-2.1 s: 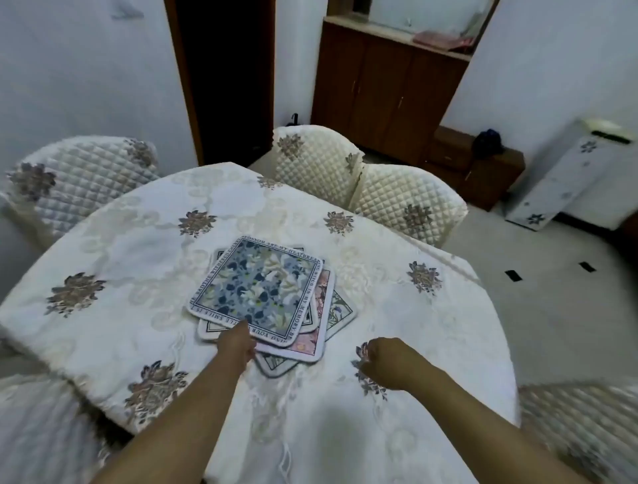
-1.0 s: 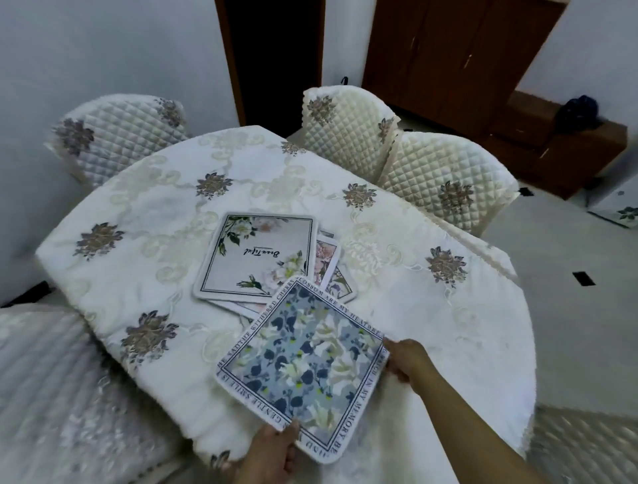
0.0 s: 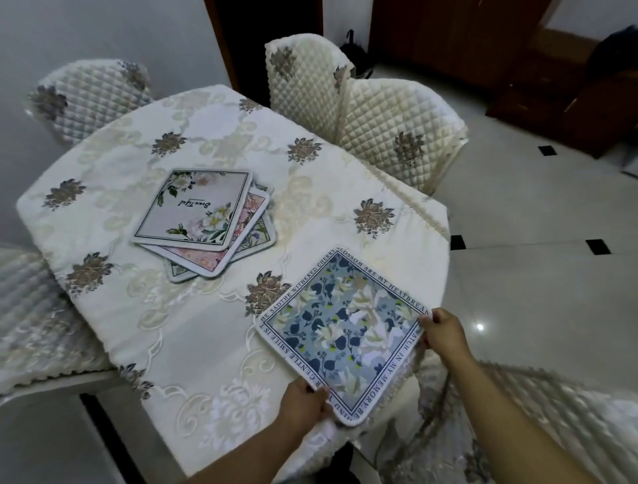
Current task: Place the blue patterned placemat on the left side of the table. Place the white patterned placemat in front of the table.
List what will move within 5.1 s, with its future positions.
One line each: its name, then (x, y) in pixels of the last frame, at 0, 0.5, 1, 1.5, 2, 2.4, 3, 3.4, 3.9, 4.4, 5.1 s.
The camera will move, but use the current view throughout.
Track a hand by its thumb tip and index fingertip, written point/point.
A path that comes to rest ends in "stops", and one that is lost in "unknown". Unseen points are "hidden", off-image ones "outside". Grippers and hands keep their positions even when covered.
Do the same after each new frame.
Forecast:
white floral placemat with script lettering: (195, 207) (195, 207) (196, 208) (200, 210) (197, 212) (231, 212) (559, 379) outside outside outside outside
left hand: (324, 390)/(328, 388) (302, 392)/(294, 404) (129, 238)/(124, 241) (135, 226)/(133, 228) (131, 229)/(118, 233) (147, 218)/(144, 226) (415, 373)/(401, 382) (629, 465)/outside outside outside outside
right hand: (423, 318)/(421, 324) (405, 320)/(419, 317) (258, 277)/(259, 281) (219, 237)/(226, 243) (218, 233)/(221, 238) (251, 257)/(250, 270) outside outside outside outside outside

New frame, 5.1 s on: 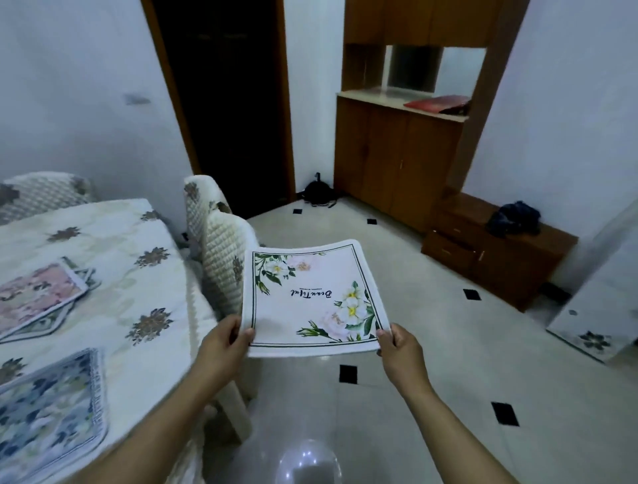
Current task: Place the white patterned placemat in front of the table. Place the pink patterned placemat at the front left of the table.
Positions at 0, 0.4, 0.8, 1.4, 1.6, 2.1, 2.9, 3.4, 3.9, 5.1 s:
white floral placemat with script lettering: (312, 297) (252, 255) (236, 220) (169, 244) (153, 257) (146, 294) (149, 300) (141, 302) stops
pink floral placemat: (30, 297) (30, 297) (30, 297) (30, 297) (30, 297) (30, 297) (30, 297) (30, 297) (30, 297) (40, 256)
left hand: (252, 328)/(252, 335) (229, 293)/(230, 299) (232, 241)/(235, 238) (208, 240)/(215, 232) (191, 255)/(197, 248) (181, 282)/(182, 280) (187, 287)/(191, 288) (129, 256)/(131, 259) (85, 266)/(92, 271) (70, 253)/(76, 250)
right hand: (383, 333)/(389, 351) (315, 250)/(319, 258) (285, 208)/(290, 213) (197, 204)/(205, 203) (177, 213)/(188, 211) (167, 247)/(165, 251) (167, 251)/(171, 253) (138, 212)/(140, 214) (92, 220)/(97, 219) (63, 228)/(71, 225)

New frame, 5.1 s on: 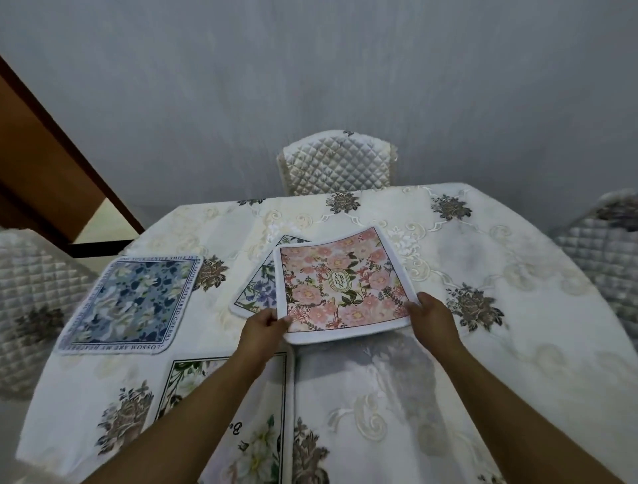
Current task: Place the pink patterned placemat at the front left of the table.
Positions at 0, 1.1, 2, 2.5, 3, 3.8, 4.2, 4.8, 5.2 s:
pink floral placemat: (342, 282) (428, 426) stops
left hand: (290, 319)/(287, 326) outside outside outside outside outside/(602, 333) (619, 353)/(593, 365) (626, 354)/(623, 376) (537, 298)/(546, 310)
right hand: (410, 304)/(417, 316) outside outside outside unknown

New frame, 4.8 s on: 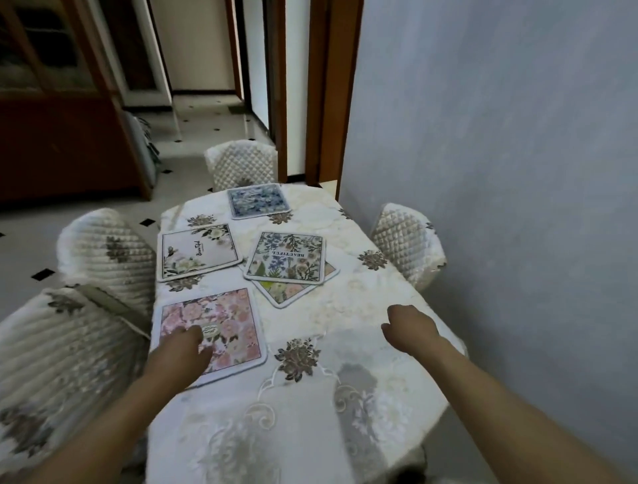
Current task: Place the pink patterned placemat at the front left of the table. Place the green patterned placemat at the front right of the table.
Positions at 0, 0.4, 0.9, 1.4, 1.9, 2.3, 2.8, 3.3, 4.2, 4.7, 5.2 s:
green wildflower placemat with BEAUTIFUL lettering: (287, 256) (287, 256) (287, 256) (287, 259) (290, 259) (324, 308) (349, 384) (342, 393) stops
left hand: (212, 347)/(198, 344) (259, 324)/(250, 328) (256, 295)/(250, 298) (252, 271)/(247, 275) (257, 267)/(255, 271) (291, 350)/(286, 360) (327, 452)/(324, 469) (313, 462)/(312, 477) (377, 338)/(353, 329) (452, 305)/(427, 301) (412, 267)/(390, 268)
right hand: (388, 323)/(395, 326) (397, 296)/(407, 299) (360, 282)/(367, 288) (323, 272)/(326, 280) (325, 268)/(324, 270) (380, 327)/(387, 338) (419, 404)/(426, 416) (412, 417)/(424, 425) (452, 329)/(451, 323) (516, 290)/(526, 290) (466, 244)/(460, 240)

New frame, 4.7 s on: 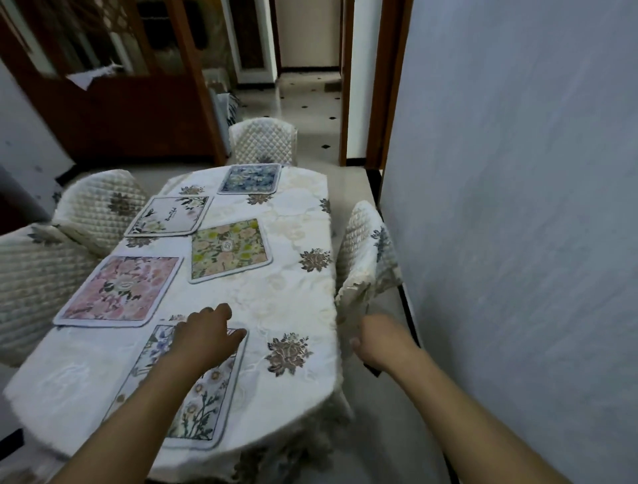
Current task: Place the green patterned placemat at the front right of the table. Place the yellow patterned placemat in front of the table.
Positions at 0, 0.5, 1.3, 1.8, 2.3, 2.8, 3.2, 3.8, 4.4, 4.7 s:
yellow floral placemat: (228, 247) (228, 247) (228, 247) (228, 247) (228, 247) (230, 243) (269, 247) (281, 264) (292, 247) (291, 246)
left hand: (245, 328)/(227, 315) (256, 274)/(235, 269) (283, 246)/(265, 253) (272, 245)/(260, 255) (264, 253)/(269, 259) (264, 235)/(263, 236) (285, 258)/(284, 255) (303, 282)/(301, 286) (303, 276)/(309, 274) (304, 274)/(300, 278)
right hand: (354, 338)/(365, 342) (352, 264)/(355, 258) (316, 215)/(315, 214) (299, 211)/(300, 210) (271, 218)/(271, 218) (262, 219)/(260, 216) (264, 218)/(260, 216) (282, 234)/(287, 226) (303, 226)/(309, 221) (301, 225)/(301, 224)

